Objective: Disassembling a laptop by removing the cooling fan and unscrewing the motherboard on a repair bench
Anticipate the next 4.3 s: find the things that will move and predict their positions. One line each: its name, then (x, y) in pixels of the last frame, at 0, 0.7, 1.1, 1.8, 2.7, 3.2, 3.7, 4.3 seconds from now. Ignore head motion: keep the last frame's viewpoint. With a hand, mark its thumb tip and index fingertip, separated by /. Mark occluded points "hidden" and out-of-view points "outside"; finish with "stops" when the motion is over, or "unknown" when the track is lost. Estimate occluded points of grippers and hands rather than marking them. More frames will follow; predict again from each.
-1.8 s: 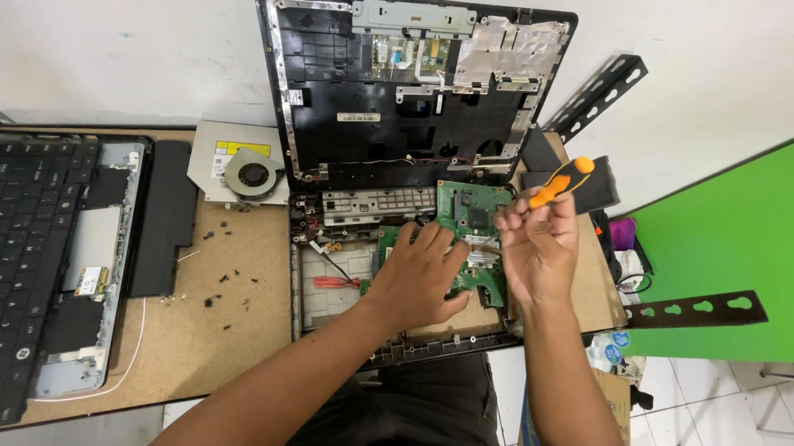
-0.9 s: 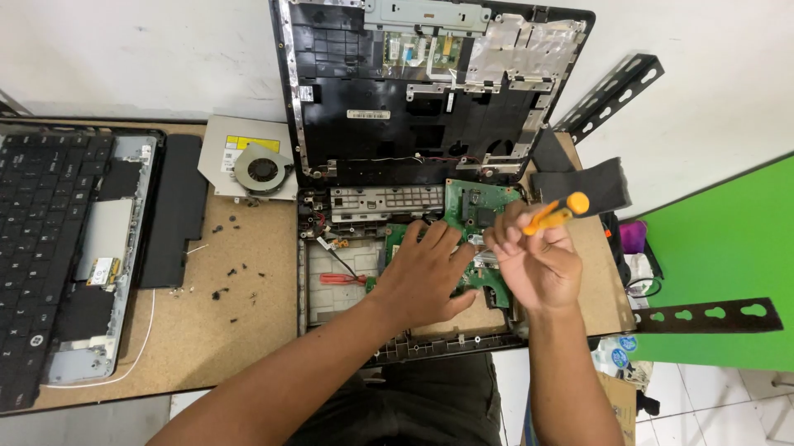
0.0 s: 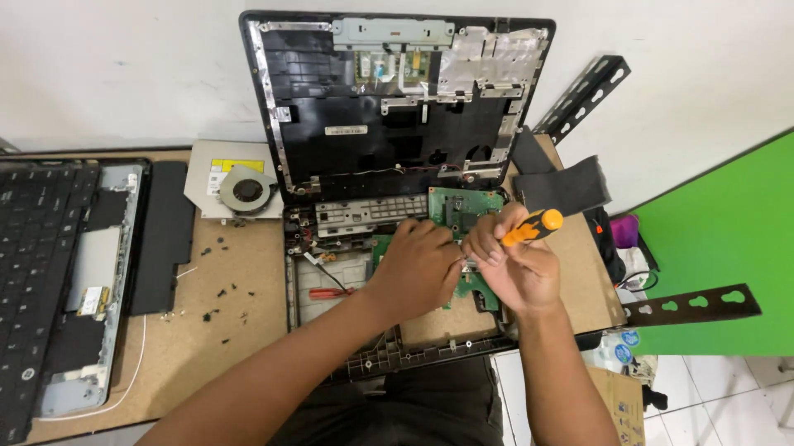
right hand: (510, 235)/(505, 234) (509, 245)/(505, 233) (510, 242)/(505, 221) (490, 242)/(510, 229) (484, 247)/(496, 243) (483, 246)/(493, 244) (490, 241)/(489, 244) (488, 243)/(481, 251)

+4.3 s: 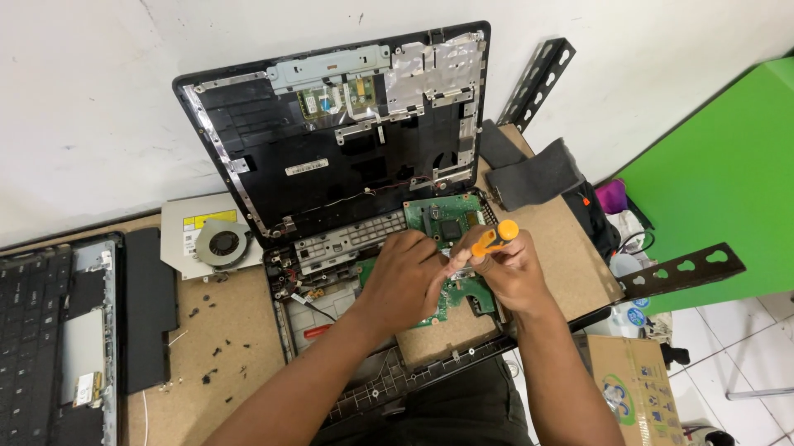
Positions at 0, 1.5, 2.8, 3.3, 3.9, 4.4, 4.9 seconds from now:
right hand: (461, 254)/(457, 262) (464, 254)/(459, 261) (457, 270)/(477, 268) (457, 269)/(477, 269) (459, 264)/(468, 268) (460, 262)/(465, 270) (464, 258)/(459, 264)

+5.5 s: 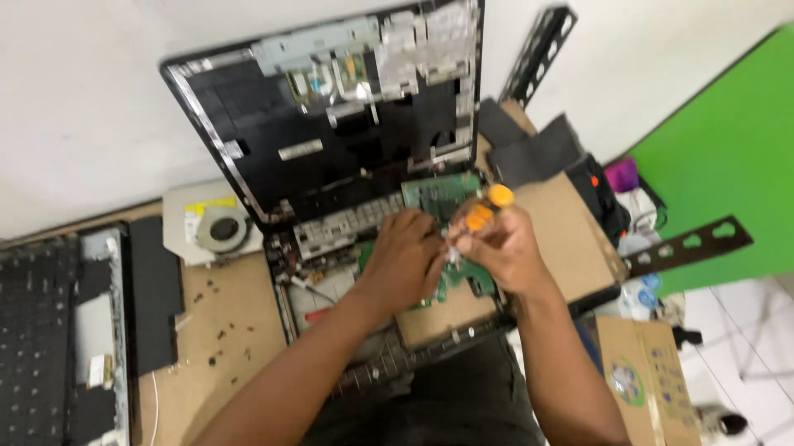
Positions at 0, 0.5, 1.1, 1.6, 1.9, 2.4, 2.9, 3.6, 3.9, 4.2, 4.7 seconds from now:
orange and black screwdriver: (480, 216) (494, 219) (489, 217) (488, 211) (490, 202) (512, 186) (511, 187) (499, 188) (484, 188) (484, 192) (483, 197)
left hand: (444, 253)/(436, 253) (444, 258)/(440, 255) (431, 255)/(438, 257) (422, 241)/(431, 239) (422, 243)/(432, 239) (425, 243)/(429, 236) (427, 245)/(427, 238) (427, 244)/(426, 242) (425, 242)/(427, 240) (424, 240)/(427, 238) (425, 240)/(434, 234)
right hand: (449, 243)/(460, 237) (447, 247)/(469, 240) (449, 240)/(454, 235) (458, 235)/(460, 236) (461, 226)/(451, 228) (481, 204)/(474, 204) (481, 204)/(473, 204) (472, 207)/(461, 206) (454, 211)/(463, 196) (455, 215)/(463, 215) (445, 215)/(449, 225)

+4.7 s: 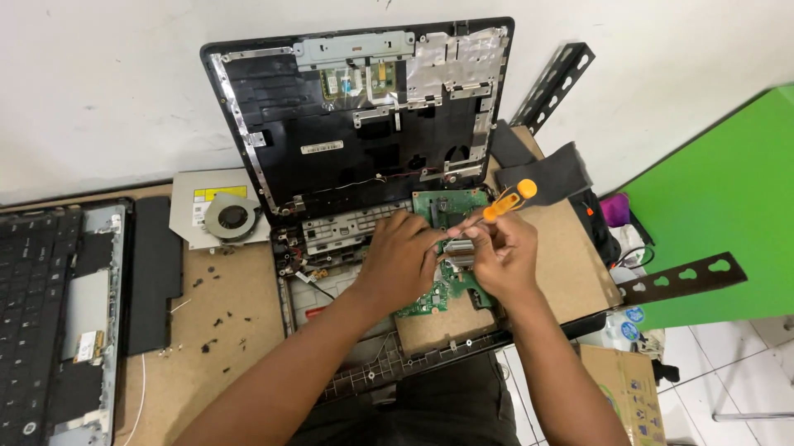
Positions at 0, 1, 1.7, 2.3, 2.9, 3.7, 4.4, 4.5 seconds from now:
left hand: (435, 245)/(443, 241) (447, 241)/(438, 249) (451, 240)/(438, 248) stops
right hand: (460, 222)/(462, 232) (467, 223)/(452, 222) (464, 230)/(471, 237) (465, 221)/(464, 234) (478, 217)/(465, 220) (464, 223)/(475, 229) stops

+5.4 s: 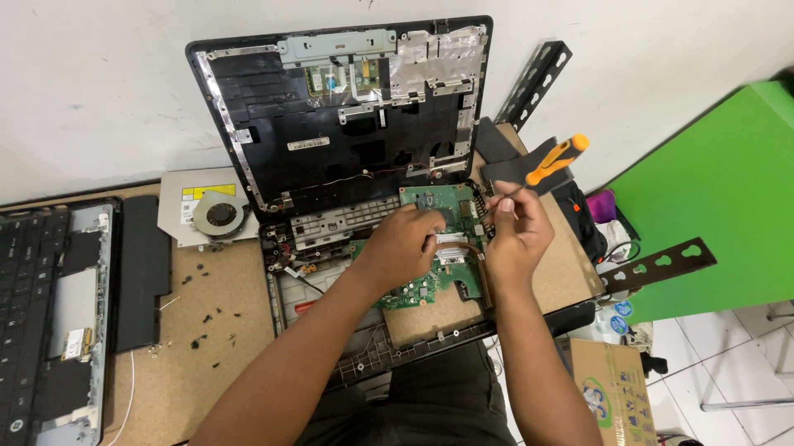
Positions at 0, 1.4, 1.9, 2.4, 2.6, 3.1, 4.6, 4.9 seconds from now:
orange and black screwdriver: (543, 171) (521, 164) (517, 167) (520, 172) (513, 173) stops
left hand: (432, 240)/(440, 234) (431, 238)/(434, 243) (431, 238)/(437, 240) (421, 248)/(429, 246) stops
right hand: (508, 198)/(499, 186) (496, 198)/(484, 183) (495, 199)/(482, 188) (483, 198)/(500, 198) (476, 198)/(494, 210) (482, 197)/(494, 212) (485, 205)/(474, 212) (489, 202)/(474, 203)

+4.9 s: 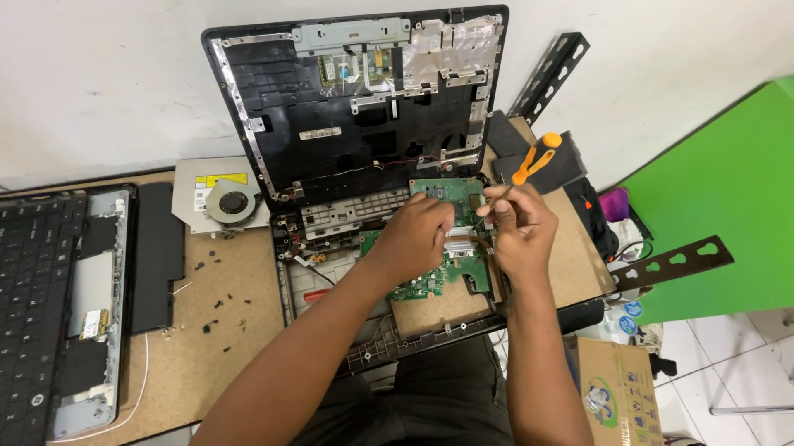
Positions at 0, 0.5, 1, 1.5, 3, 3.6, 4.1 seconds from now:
right hand: (502, 195)/(486, 195) (497, 196)/(500, 182) (492, 196)/(498, 201) (498, 197)/(490, 199) (493, 198)/(498, 209) (500, 196)/(490, 204) (507, 195)/(492, 192)

